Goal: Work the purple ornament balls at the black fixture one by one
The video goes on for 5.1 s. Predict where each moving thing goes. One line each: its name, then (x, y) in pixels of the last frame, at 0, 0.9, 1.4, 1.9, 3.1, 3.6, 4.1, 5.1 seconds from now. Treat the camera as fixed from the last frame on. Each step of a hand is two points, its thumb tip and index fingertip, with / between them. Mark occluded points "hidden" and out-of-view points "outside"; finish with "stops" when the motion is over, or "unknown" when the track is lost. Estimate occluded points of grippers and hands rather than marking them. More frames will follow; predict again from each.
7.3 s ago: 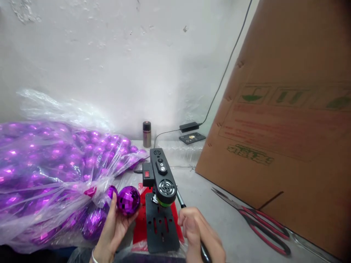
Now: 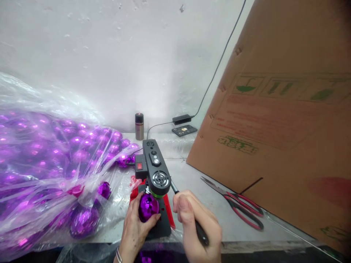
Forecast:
purple faceted ornament ball: (149, 207) (156, 211) (156, 211) (156, 210) hidden hidden hidden hidden
purple faceted ornament ball: (123, 161) (123, 161) (123, 161) (123, 161) (123, 161) (123, 164) (121, 167) (152, 206)
left hand: (155, 212)/(143, 193) (162, 217)/(149, 196) (162, 217)/(150, 197) (161, 213)/(148, 196) unknown

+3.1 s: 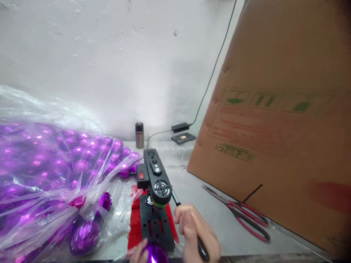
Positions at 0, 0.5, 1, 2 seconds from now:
purple faceted ornament ball: (124, 170) (124, 173) (122, 176) (153, 217)

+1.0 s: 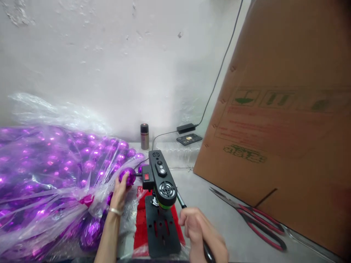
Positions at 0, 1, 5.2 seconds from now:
purple faceted ornament ball: (127, 177) (159, 219) (162, 223)
left hand: (126, 170)/(129, 171) (163, 227)/(148, 206) (167, 230)/(156, 210)
right hand: (191, 211)/(183, 232) (185, 211)/(182, 232) (192, 227)/(182, 250)

